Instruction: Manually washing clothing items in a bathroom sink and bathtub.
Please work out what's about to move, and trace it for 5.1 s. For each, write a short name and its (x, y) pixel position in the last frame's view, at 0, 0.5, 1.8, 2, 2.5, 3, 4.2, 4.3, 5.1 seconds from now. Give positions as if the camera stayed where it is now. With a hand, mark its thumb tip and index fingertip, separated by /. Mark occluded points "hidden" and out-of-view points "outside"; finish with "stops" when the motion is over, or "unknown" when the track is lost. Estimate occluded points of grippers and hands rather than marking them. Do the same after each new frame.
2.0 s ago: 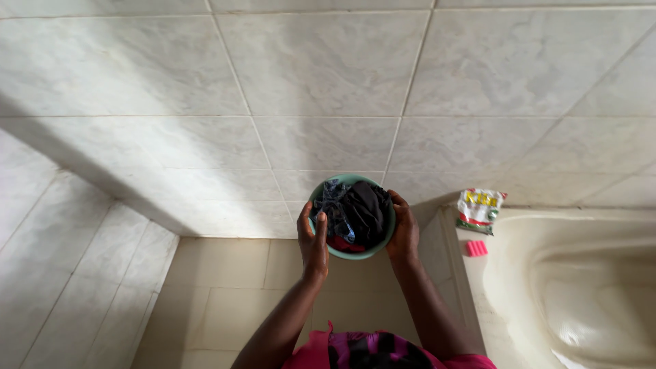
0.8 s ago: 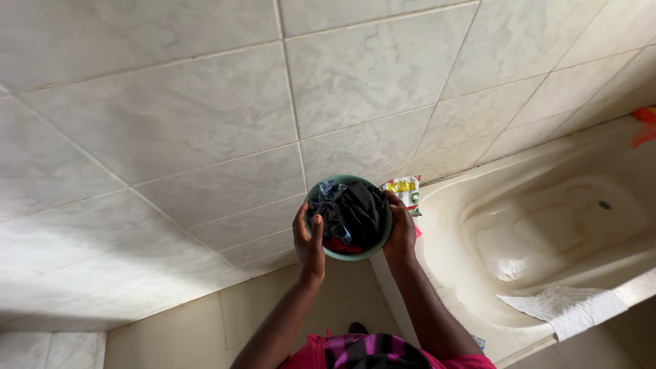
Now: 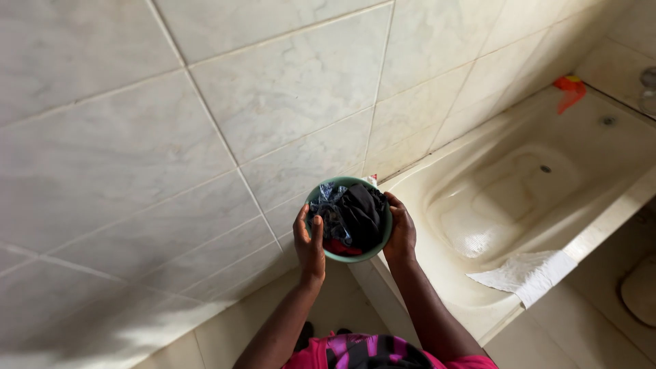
green bowl of dark clothes: (348, 219) (382, 217) (423, 241) (428, 248) (440, 249) (458, 252) (482, 247) (482, 244) (472, 238)
left hand: (316, 218)/(305, 205) (353, 210)/(342, 196) (397, 217)/(397, 200) (401, 221)/(402, 205) (415, 223)/(416, 206) (435, 224)/(433, 208) (461, 217)/(457, 203) (460, 214)/(457, 200) (451, 206)/(453, 195)
right hand: (394, 209)/(385, 193) (431, 216)/(424, 199) (475, 267)/(477, 248) (479, 275)/(482, 255) (494, 279)/(497, 261) (512, 281)/(513, 263) (535, 278)/(539, 259) (535, 276)/(538, 258) (520, 276)/(528, 259)

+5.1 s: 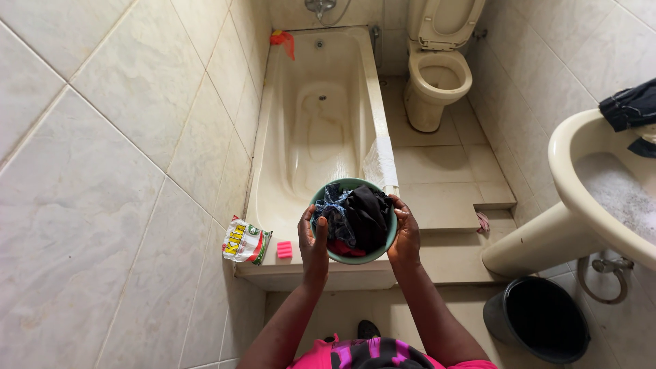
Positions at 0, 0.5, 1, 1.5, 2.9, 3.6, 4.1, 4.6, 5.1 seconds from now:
green bowl of dark clothes: (354, 220) (359, 225) (382, 211) (402, 208) (394, 216) stops
left hand: (320, 220)/(312, 206) (325, 221)/(318, 206) (355, 202)/(347, 192) (382, 198)/(370, 192) (373, 207)/(367, 201) (375, 209)/(369, 204) (376, 210)/(369, 205) (376, 211)/(368, 206) (376, 211)/(366, 210)
right hand: (399, 210)/(390, 194) (406, 217)/(397, 201) (430, 200)/(421, 187) (451, 193)/(439, 181) (430, 205)/(422, 196) (429, 209)/(421, 200) (428, 211)/(421, 202) (427, 210)/(420, 201) (422, 209)/(419, 200)

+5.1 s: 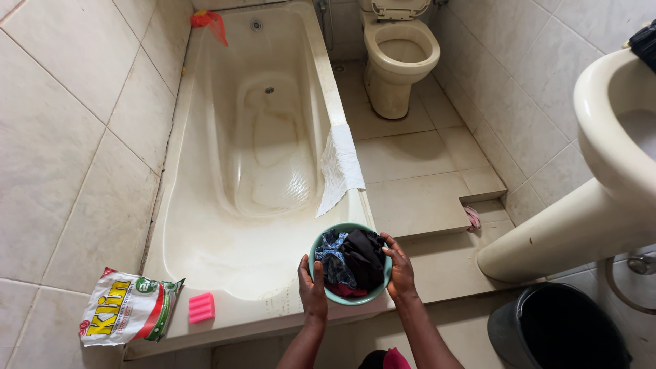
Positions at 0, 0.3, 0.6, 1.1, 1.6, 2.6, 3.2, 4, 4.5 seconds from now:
left hand: (316, 263)/(306, 255) (319, 260)/(303, 252) (325, 258)/(307, 247) (328, 263)/(310, 249) (334, 269)/(319, 252) (353, 308)/(343, 284) (370, 325)/(359, 294) (473, 315)/(450, 286) (563, 287)/(528, 261)
right hand: (385, 248)/(379, 233) (385, 243)/(380, 230) (393, 241)/(389, 228) (393, 245)/(388, 228) (394, 261)/(385, 243) (421, 318)/(406, 288) (449, 341)/(430, 307) (554, 337)/(528, 302) (648, 304)/(614, 273)

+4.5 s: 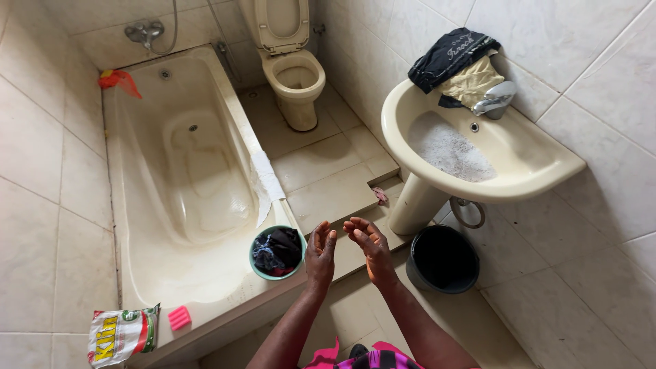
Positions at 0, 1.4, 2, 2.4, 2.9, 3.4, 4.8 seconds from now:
left hand: (333, 233)/(326, 223) (400, 209)/(391, 199) (401, 175)/(394, 168) (398, 159)/(394, 152) (407, 145)/(403, 140) (426, 120)/(420, 116) (432, 102)/(424, 99)
right hand: (357, 231)/(352, 219) (427, 205)/(419, 195) (424, 171)/(418, 164) (422, 153)/(416, 147) (433, 139)/(428, 133) (454, 113)/(449, 108) (458, 91)/(451, 89)

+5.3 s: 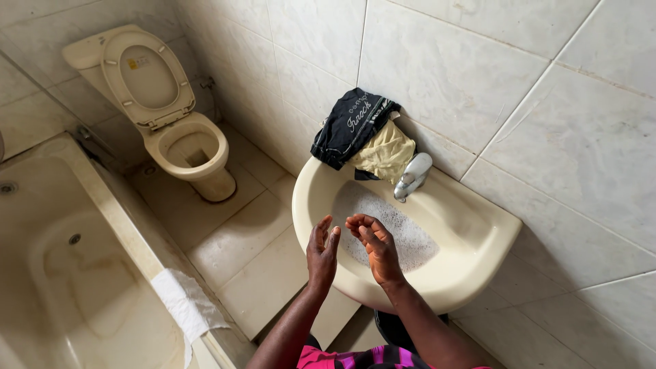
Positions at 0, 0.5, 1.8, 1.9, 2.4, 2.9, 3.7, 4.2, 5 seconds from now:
left hand: (337, 229)/(329, 217) (322, 179)/(319, 171) (336, 122)/(335, 116) (334, 120)/(334, 115) (320, 121)/(324, 116) (332, 127)/(338, 125) (355, 136)/(356, 132) (349, 138)/(353, 135) (348, 130)/(351, 128)
right hand: (363, 228)/(354, 218) (348, 177)/(343, 171) (353, 115)/(351, 111) (353, 113)/(351, 110) (333, 117)/(335, 114) (351, 131)/(354, 128) (373, 140)/(375, 136) (363, 139)/(366, 136) (351, 131)/(355, 129)

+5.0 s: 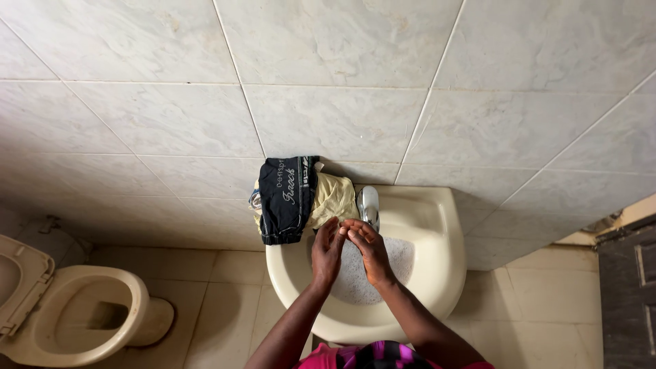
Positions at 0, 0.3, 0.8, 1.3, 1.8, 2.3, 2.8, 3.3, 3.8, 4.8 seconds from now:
black shorts with white lettering: (287, 197) (287, 197) (287, 197) (287, 197) (287, 197) (287, 197) (287, 197) (289, 189) (290, 193) (302, 218)
left hand: (344, 229)/(335, 219) (338, 226)/(328, 216) (325, 224)/(316, 215) (315, 219)/(305, 210) (299, 209)/(290, 201) (289, 198)/(276, 190) (282, 190)/(267, 183) (283, 186)/(265, 179) (286, 185)/(268, 178) (268, 193)/(275, 193)
right hand: (352, 233)/(346, 223) (349, 226)/(341, 218) (334, 217)/(327, 211) (323, 215)/(316, 210) (313, 197)/(309, 190) (306, 184)/(308, 173) (297, 181)/(302, 170) (295, 178)/(305, 164) (297, 184)/(307, 170) (305, 196)/(300, 183)

